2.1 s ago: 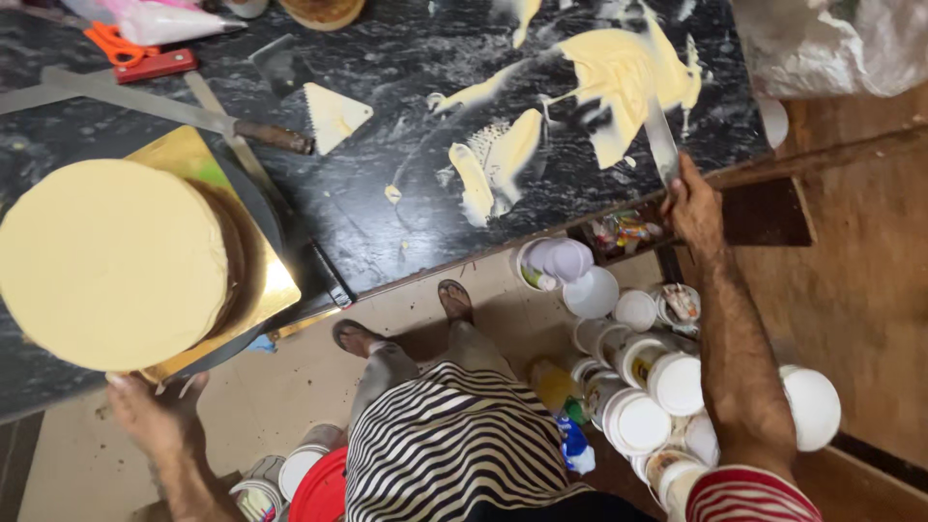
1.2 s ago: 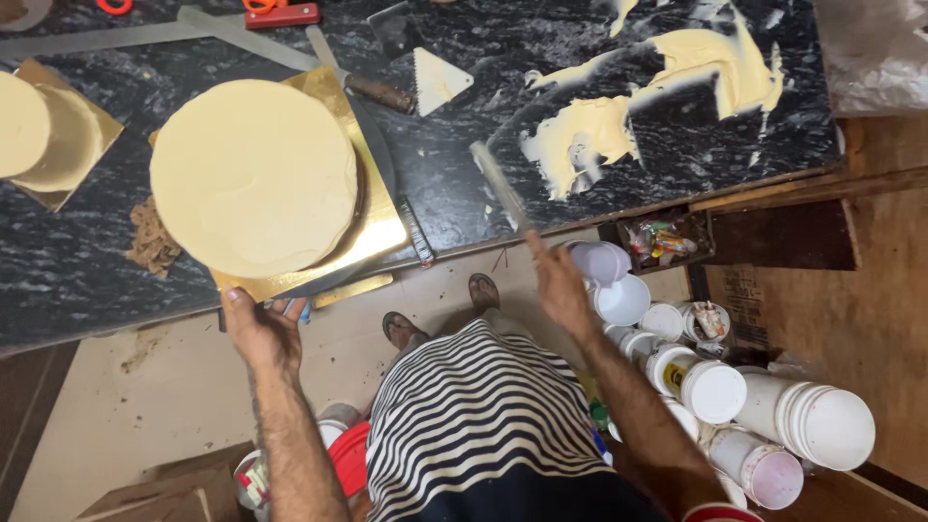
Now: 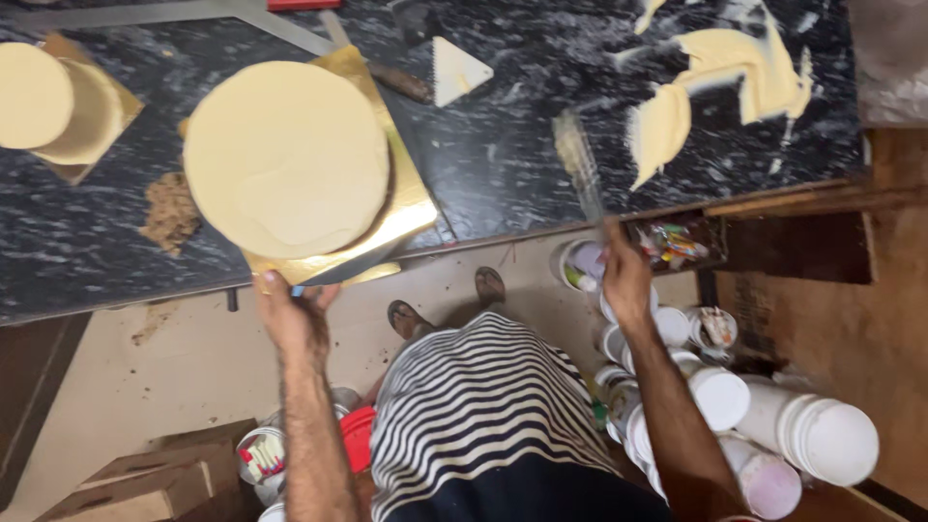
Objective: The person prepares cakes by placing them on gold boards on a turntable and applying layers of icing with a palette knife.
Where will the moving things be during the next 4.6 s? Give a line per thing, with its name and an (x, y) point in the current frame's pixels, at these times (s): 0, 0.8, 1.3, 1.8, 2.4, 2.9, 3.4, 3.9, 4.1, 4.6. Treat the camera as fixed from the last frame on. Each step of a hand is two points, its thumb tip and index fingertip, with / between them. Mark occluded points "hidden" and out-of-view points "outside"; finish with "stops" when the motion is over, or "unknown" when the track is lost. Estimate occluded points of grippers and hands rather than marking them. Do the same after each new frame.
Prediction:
palette knife with blue handle: (587, 186) (588, 207) (689, 200) (683, 121) (353, 122) (338, 122) (462, 215) (749, 134) (686, 160) (707, 137)
large round iced cake on gold board: (293, 162) (290, 173) (313, 196) (402, 120) (413, 137) (375, 168) (379, 145) (364, 192) (296, 192) (309, 192)
dark round cake turntable: (319, 181) (322, 191) (343, 207) (392, 166) (392, 157) (363, 178) (373, 172) (377, 213) (328, 204) (336, 201)
left hand: (269, 273)/(274, 252) (292, 290)/(283, 274) (294, 285)/(287, 271) (388, 248)/(394, 225) (442, 227)/(429, 204) (415, 229)/(379, 215) (348, 180)/(347, 167) (308, 258)/(303, 243) (257, 270)/(262, 253) (264, 265)/(268, 251)
right hand: (608, 253)/(610, 219) (607, 259)/(598, 243) (709, 236)/(702, 212) (732, 165)/(703, 116) (383, 120)/(358, 132) (368, 135)/(353, 146) (490, 203)/(456, 205) (766, 183)/(771, 159) (706, 199)/(711, 176) (721, 178)/(722, 159)

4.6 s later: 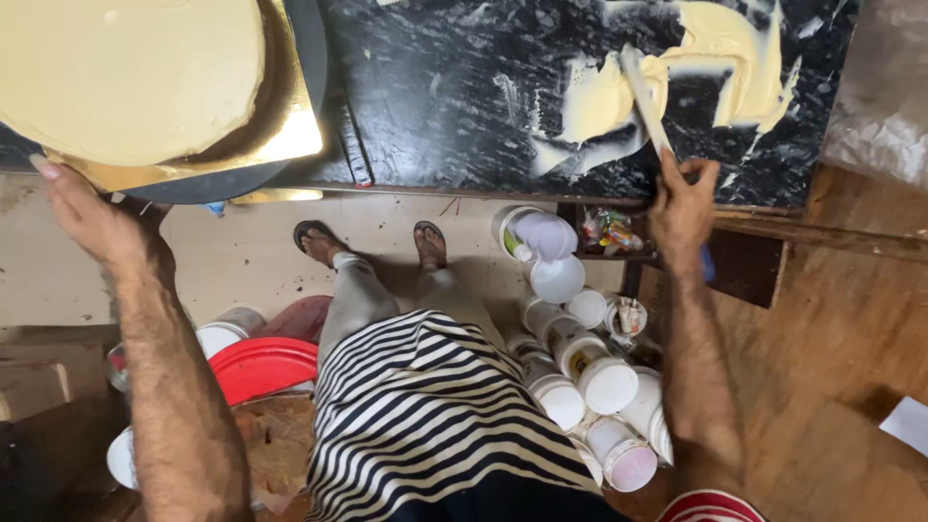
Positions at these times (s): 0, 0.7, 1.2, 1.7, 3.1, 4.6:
palette knife with blue handle: (655, 130) (646, 173) (190, 71) (142, 41) (752, 122) (517, 152)
large round iced cake on gold board: (133, 70) (315, 37) (237, 133) (222, 133) (129, 65) (124, 73)
dark round cake turntable: (181, 94) (298, 96) (218, 126) (210, 123) (185, 107) (179, 109)
left hand: (39, 173)/(56, 147) (232, 145)/(254, 134) (226, 162)/(253, 164) (226, 164)/(250, 162) (42, 192)/(75, 157) (4, 169)/(59, 141)
right hand: (655, 179)/(662, 159) (668, 243)/(661, 181) (206, 90)/(168, 83) (188, 111)/(128, 71) (720, 209)/(739, 176) (517, 217)/(530, 188)

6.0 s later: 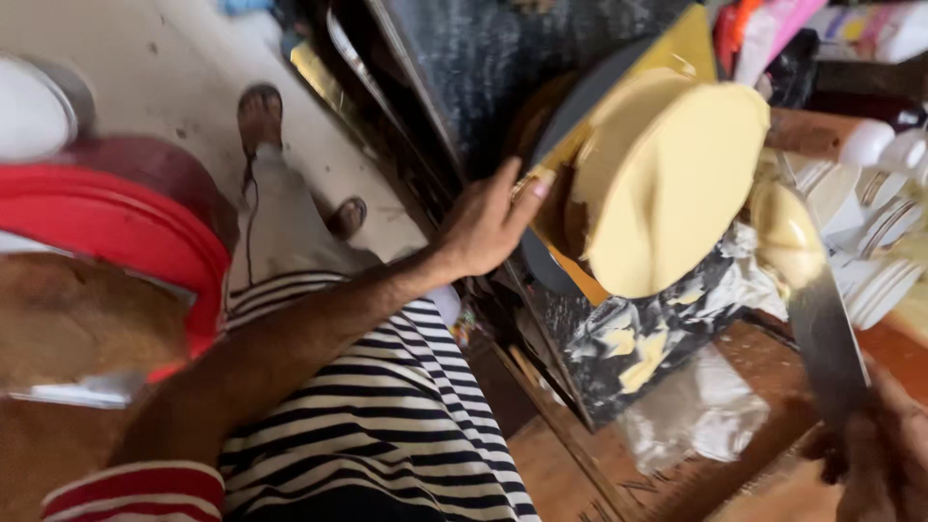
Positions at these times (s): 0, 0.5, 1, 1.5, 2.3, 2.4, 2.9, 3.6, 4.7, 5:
palette knife with blue handle: (824, 331) (704, 218) (757, 200) (657, 345) (636, 314) (650, 314) (601, 310) (584, 275) (690, 359) (822, 256)
large round iced cake on gold board: (667, 186) (640, 182) (637, 167) (667, 163) outside outside outside outside (647, 111) (695, 161)
dark round cake turntable: (602, 145) (580, 136) (580, 125) (602, 145) outside outside (525, 6) (539, 44) (588, 112) (619, 121)
left hand: (530, 183)/(521, 173) (554, 188)/(546, 178) (547, 193)/(538, 179) (610, 52)/(590, 70) outside outside outside outside (499, 106)/(484, 79) (575, 219)/(558, 174)
right hand: (835, 417)/(831, 359) (798, 303)/(778, 245) (819, 310)/(808, 264) (763, 448)/(765, 392) (589, 357)/(609, 346) (611, 341)/(631, 333) (576, 331)/(597, 326) (538, 308)/(567, 287) (684, 403)/(683, 370) (846, 413)/(867, 358)

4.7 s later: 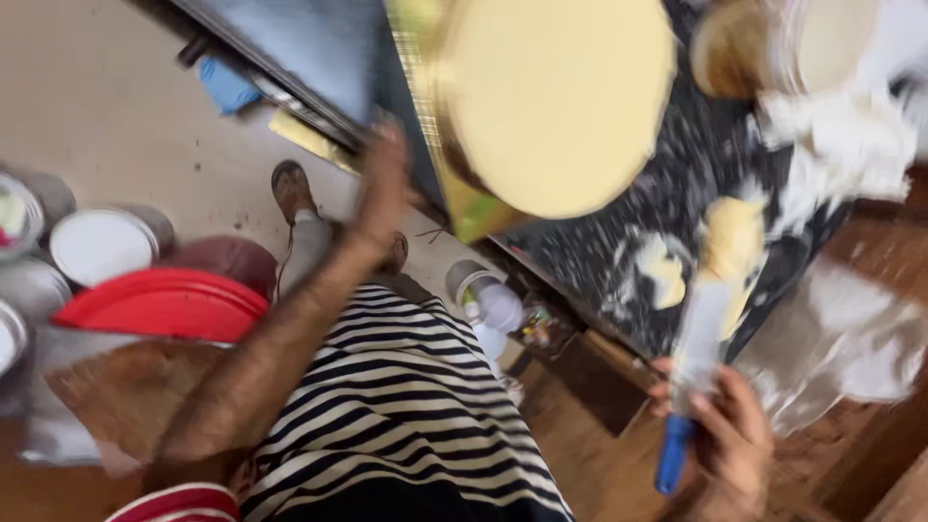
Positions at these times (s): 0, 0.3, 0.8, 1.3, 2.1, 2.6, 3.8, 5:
palette knife with blue handle: (700, 341) (760, 182) (633, 198) (653, 164) (667, 282) (709, 317) (607, 258) (796, 231)
large round iced cake on gold board: (551, 94) (582, 127) (563, 147) (527, 130) (501, 104) (391, 16) (430, 25) (563, 73)
dark round cake turntable: (493, 116) (504, 116) (508, 131) (481, 111) (477, 128) (399, 62) (430, 72) (516, 103)
left hand: (389, 141)/(395, 122) (487, 220)/(478, 182) (491, 234)/(484, 192) (473, 192)/(460, 148) (370, 107)/(370, 76) (281, 80)/(284, 63) (301, 84)/(304, 59) (436, 89)/(449, 97)
right hand: (700, 394)/(699, 356) (834, 369)/(844, 291) (740, 231)/(707, 165) (718, 249)/(684, 191) (627, 354)/(643, 321) (671, 359)/(687, 342) (566, 307)/(597, 281) (799, 319)/(802, 254)

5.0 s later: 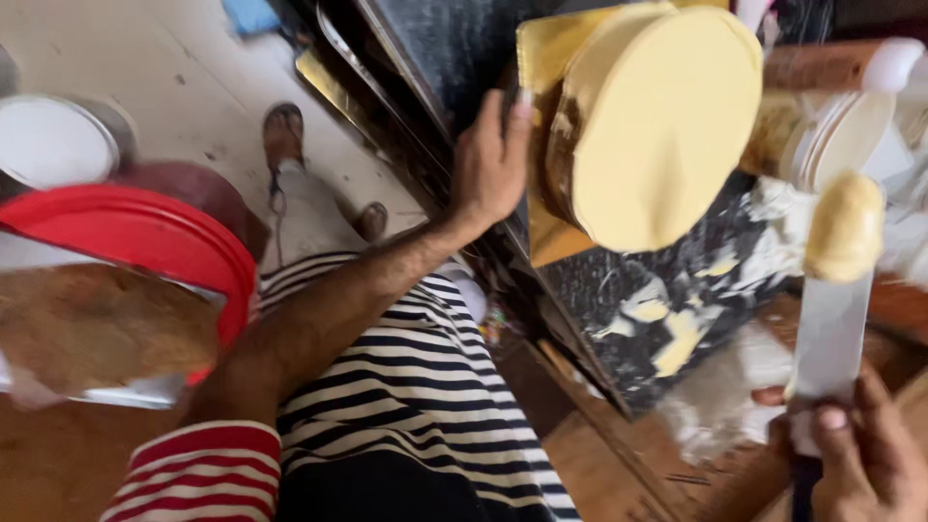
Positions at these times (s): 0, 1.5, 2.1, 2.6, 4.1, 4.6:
palette knife with blue handle: (829, 334) (628, 318) (653, 328) (692, 311) (715, 372) (657, 188)
large round iced cake on gold board: (655, 128) (649, 162) (506, 0) outside (641, 135) (627, 161)
dark round cake turntable: (594, 142) (588, 143) (488, 41) outside (585, 140) (569, 128)
left hand: (516, 107)/(518, 113) (604, 49)/(592, 69) (389, 36)/(387, 7) (390, 18)/outside (499, 152)/(493, 137) (539, 176)/(535, 153)
right hand: (815, 414)/(831, 357) (727, 357)/(737, 299) (619, 352)/(633, 344) (648, 323)/(666, 317) (700, 417)/(701, 386) (782, 266)/(747, 172)

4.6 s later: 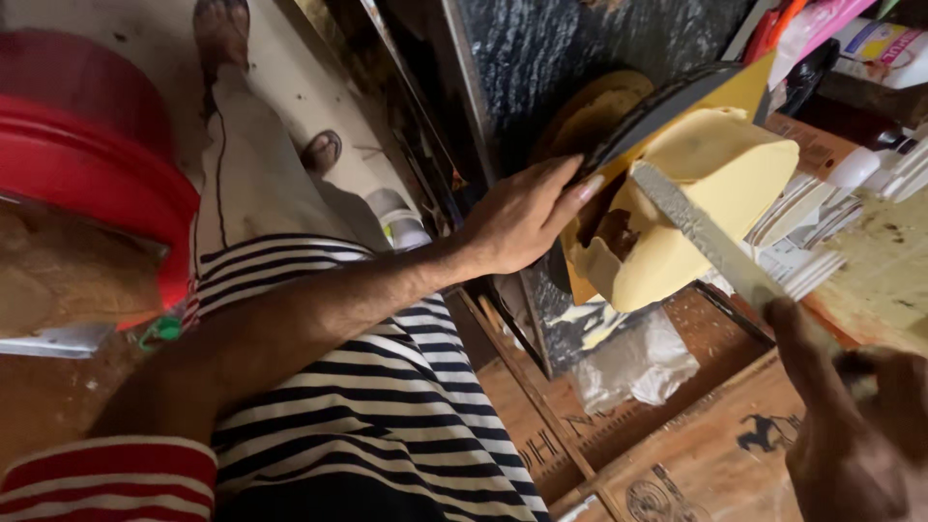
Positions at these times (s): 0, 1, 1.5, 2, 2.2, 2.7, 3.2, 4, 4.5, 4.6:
palette knife with blue handle: (732, 261) (720, 240) (682, 272) (718, 378) (580, 299) (588, 288) (581, 275) (567, 278) (721, 237) (731, 227)
large round iced cake on gold board: (689, 207) (663, 208) (706, 180) (700, 141) (684, 95) outside (675, 17) (688, 69) (729, 35) (724, 48)
dark round cake turntable: (631, 145) (611, 154) (639, 138) (634, 139) (625, 101) (574, 7) (633, 43) (645, 83) (681, 56) (681, 66)
left hand: (581, 194)/(575, 157) (602, 173)/(591, 166) (695, 67)/(666, 84) (584, 35)/(564, 20) (535, 45)/outside outside (498, 203)/(506, 154) (515, 125)/(543, 45) (523, 100)/(547, 19) (528, 82)/outside
right hand: (851, 392)/(866, 294) (782, 344)/(782, 246) (796, 355)/(810, 252) (656, 423)/(708, 401) (523, 340)/(561, 320) (562, 325)/(592, 294) (559, 309)/(589, 272) (513, 305)/(547, 287) (633, 300)/(676, 282) (655, 288)/(696, 271)

